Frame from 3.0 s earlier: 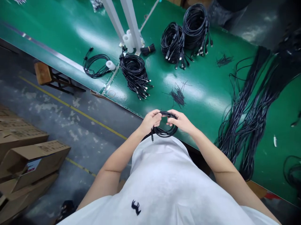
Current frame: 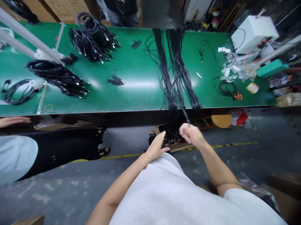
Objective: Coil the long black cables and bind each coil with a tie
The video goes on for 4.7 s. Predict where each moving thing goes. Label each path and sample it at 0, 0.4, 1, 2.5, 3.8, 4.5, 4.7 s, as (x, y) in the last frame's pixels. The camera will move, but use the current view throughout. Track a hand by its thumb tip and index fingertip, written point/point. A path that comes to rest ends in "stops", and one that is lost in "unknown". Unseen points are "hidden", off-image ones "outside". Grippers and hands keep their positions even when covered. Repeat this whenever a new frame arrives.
black cable: (186, 116) (226, 168) (139, 156) (98, 163) (96, 165) (121, 155) (119, 155)
left hand: (169, 148)/(167, 132) (170, 161)/(170, 162) (125, 175)/(124, 179) (80, 162)/(80, 151) (73, 162)/(81, 152) (120, 158)/(130, 161) (100, 159)/(109, 154)

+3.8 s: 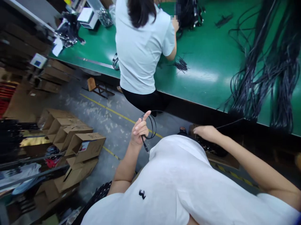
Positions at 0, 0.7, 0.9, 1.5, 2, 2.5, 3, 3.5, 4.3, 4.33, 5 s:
black cable: (150, 126) (171, 130) (167, 129) (165, 128) (167, 129) (155, 131) (155, 136) (143, 131) (146, 126) (149, 127) (155, 133)
left hand: (143, 117)/(148, 113) (174, 131)/(179, 138) (160, 124)/(167, 124) (177, 133)/(180, 140) (161, 127)/(168, 122) (151, 126)/(156, 127) (146, 131)/(153, 126) (152, 129)/(155, 125) (159, 131)/(163, 126) (163, 132)/(167, 129) (146, 133)/(149, 120)
right hand: (195, 128)/(194, 131) (188, 120)/(186, 122) (203, 113)/(203, 116) (183, 129)/(184, 130) (210, 113)/(209, 115) (204, 112)/(199, 112) (203, 114)/(201, 115) (188, 143)/(183, 142) (182, 146)/(183, 146) (180, 145)/(181, 145) (198, 119)/(198, 121)

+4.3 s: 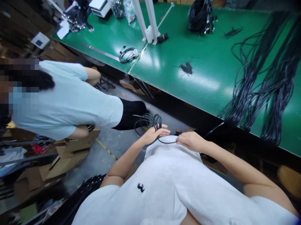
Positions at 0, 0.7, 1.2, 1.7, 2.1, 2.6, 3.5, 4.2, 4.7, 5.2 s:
black cable: (150, 123) (154, 130) (145, 127) (159, 147) (157, 147) (158, 136) (168, 79) (168, 72) (177, 73) (169, 86)
thin black twist tie: hidden hidden hidden hidden hidden hidden hidden (198, 76) (177, 77) hidden
left hand: (164, 130)/(166, 128) (147, 128)/(150, 116) (154, 129)/(157, 125) (163, 154)/(164, 155) (153, 140)/(154, 144) (157, 132)/(158, 134) (162, 72)/(162, 82) (168, 71)/(168, 80) (175, 74)/(176, 76) (171, 77)/(171, 83)
right hand: (177, 144)/(178, 145) (197, 123)/(196, 126) (180, 141)/(181, 141) (162, 140)/(159, 142) (155, 144)/(158, 141) (154, 133)/(159, 130) (182, 75)/(176, 84) (196, 75)/(195, 76) (177, 76)/(176, 80) (169, 80)/(171, 83)

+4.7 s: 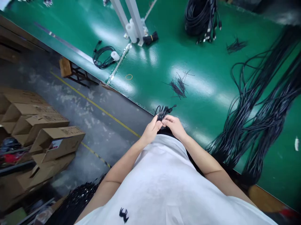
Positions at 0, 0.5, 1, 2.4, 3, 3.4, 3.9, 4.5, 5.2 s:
black cable: (163, 115) (153, 132) (155, 132) (171, 113) (158, 105) (138, 78) (137, 66) (136, 69) (136, 69)
left hand: (160, 120)/(162, 116) (155, 123)/(156, 126) (160, 123)/(159, 124) (171, 120)/(175, 111) (158, 96)/(159, 100) (141, 84)/(143, 84) (130, 66)/(133, 66) (133, 72)/(133, 67) (167, 145)/(169, 143)
right hand: (162, 121)/(162, 122) (152, 127)/(156, 125) (156, 123)/(162, 121) (171, 105)/(171, 105) (158, 98)/(157, 100) (141, 88)/(142, 90) (144, 92)/(146, 98) (155, 121)/(154, 123) (202, 152)/(199, 149)

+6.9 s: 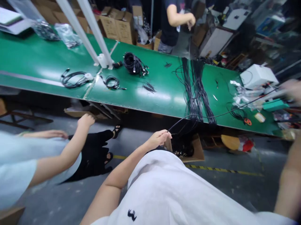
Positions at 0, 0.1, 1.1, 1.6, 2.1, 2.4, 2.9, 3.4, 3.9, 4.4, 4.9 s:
black cable: (207, 117) (172, 127) (160, 140) (157, 134) (136, 132) (154, 126) (154, 129) (158, 126) (159, 132) (118, 122) (157, 127)
left hand: (170, 135)/(171, 141) (166, 135)/(167, 140) (159, 136)/(161, 137) (153, 130)/(155, 133) (128, 124)/(130, 117) (160, 132)/(159, 134) (147, 121)/(151, 125) (166, 130)/(164, 134) (157, 126)/(158, 132) (99, 117)/(103, 114) (157, 132)/(158, 135)

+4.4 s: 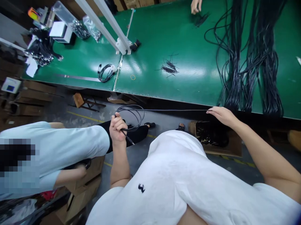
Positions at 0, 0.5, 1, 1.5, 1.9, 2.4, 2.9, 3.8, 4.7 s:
black cable: (130, 117) (168, 124) (148, 123) (166, 129) (156, 121) (159, 128) (156, 125) (174, 128) (176, 131)
left hand: (115, 114)/(117, 112) (168, 130)/(170, 132) (144, 118)/(147, 114) (158, 129)/(159, 132) (167, 125)/(167, 126) (149, 124)/(152, 127) (164, 125)/(164, 125) (173, 136)/(174, 136) (166, 124)/(169, 132)
right hand: (205, 114)/(201, 117) (173, 121)/(172, 122) (194, 134)/(196, 137) (202, 108)/(203, 112) (176, 138)/(179, 137) (204, 114)/(204, 116) (183, 139)/(182, 140) (173, 121)/(172, 122) (171, 118)/(167, 117)

